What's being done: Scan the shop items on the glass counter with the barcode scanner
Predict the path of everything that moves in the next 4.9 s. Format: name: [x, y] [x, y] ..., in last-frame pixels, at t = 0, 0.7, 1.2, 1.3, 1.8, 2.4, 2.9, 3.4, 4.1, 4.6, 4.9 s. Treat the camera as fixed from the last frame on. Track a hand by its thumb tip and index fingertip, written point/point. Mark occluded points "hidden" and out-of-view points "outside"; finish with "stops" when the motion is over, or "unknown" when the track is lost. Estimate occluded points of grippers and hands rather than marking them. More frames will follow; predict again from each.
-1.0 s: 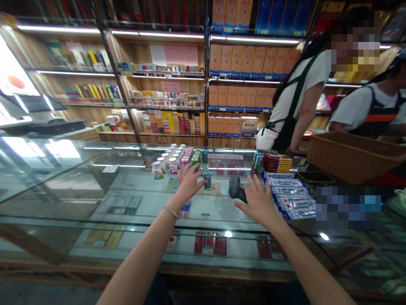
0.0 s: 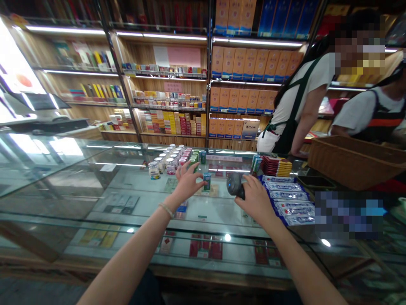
black handheld barcode scanner: [240, 190] [238, 197] [236, 196] [236, 196] [236, 196] [236, 196] [237, 196] [236, 193] [232, 198] stops
small teal mint box: [207, 181] [207, 181] [208, 177] [209, 178] [216, 174] [222, 164] [219, 168] stops
left hand: [205, 183]/[203, 181] [204, 189]/[202, 189] [205, 185]/[202, 185] [205, 185]/[204, 184] [207, 180]/[207, 177] [214, 168]/[212, 164] [211, 172]/[210, 168] stops
right hand: [239, 196]/[239, 187] [234, 201]/[238, 191] [228, 186]/[231, 172] [223, 181]/[223, 170] [227, 175]/[225, 171] [234, 194]/[243, 179] [236, 202]/[238, 192] [237, 201]/[235, 191] [232, 203]/[231, 195] stops

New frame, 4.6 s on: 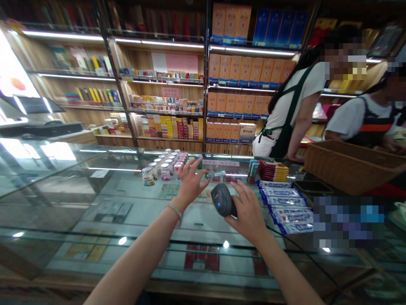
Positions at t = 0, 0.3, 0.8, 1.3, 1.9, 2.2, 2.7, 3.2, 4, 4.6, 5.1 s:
small teal mint box: [216, 175] [215, 174] [214, 172] [214, 171] [216, 170] [216, 171] [222, 169] [245, 167] [255, 165] stops
left hand: [208, 178]/[207, 174] [208, 179]/[207, 174] [206, 177]/[206, 173] [206, 176]/[205, 172] [208, 176]/[207, 172] [211, 177]/[210, 175] [216, 173]/[215, 166] [242, 165]/[241, 163] [253, 166]/[253, 164] stops
right hand: [229, 211]/[228, 202] [228, 211]/[228, 202] [224, 212]/[226, 202] [227, 186]/[230, 179] [224, 171]/[224, 168] [222, 169]/[223, 166] [226, 166]/[228, 163] [249, 163]/[249, 162] [259, 166]/[258, 163] stops

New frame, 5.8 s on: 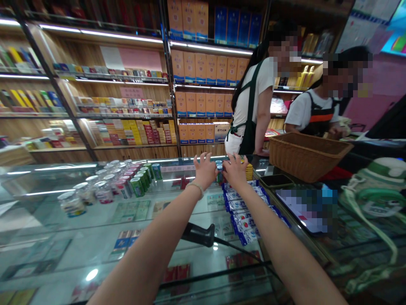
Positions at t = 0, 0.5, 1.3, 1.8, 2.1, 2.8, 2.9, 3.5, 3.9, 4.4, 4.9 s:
left hand: [217, 171]/[216, 169] [218, 175]/[215, 154] [188, 171]/[183, 152] [156, 180]/[150, 163] [148, 187]/[143, 170] [139, 187]/[135, 170] [138, 187]/[135, 170] [144, 178]/[145, 165] [150, 173]/[152, 164] [151, 175]/[153, 172] [152, 174]/[153, 174]
right hand: [225, 170]/[223, 166] [222, 173]/[223, 157] [202, 171]/[204, 156] [185, 181]/[189, 167] [184, 186]/[187, 171] [173, 182]/[175, 168] [170, 181]/[173, 168] [159, 174]/[160, 163] [158, 173]/[158, 166] [158, 175]/[157, 170] [160, 174]/[159, 171]

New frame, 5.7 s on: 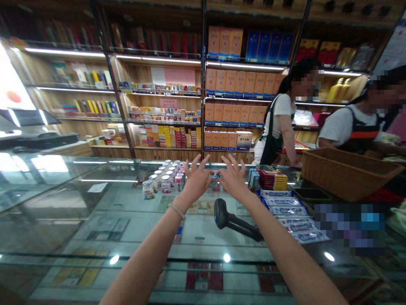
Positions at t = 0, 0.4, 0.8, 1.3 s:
right hand: [219, 178]/[218, 175] [223, 181]/[221, 177] [225, 180]/[224, 176] [227, 184]/[225, 179]

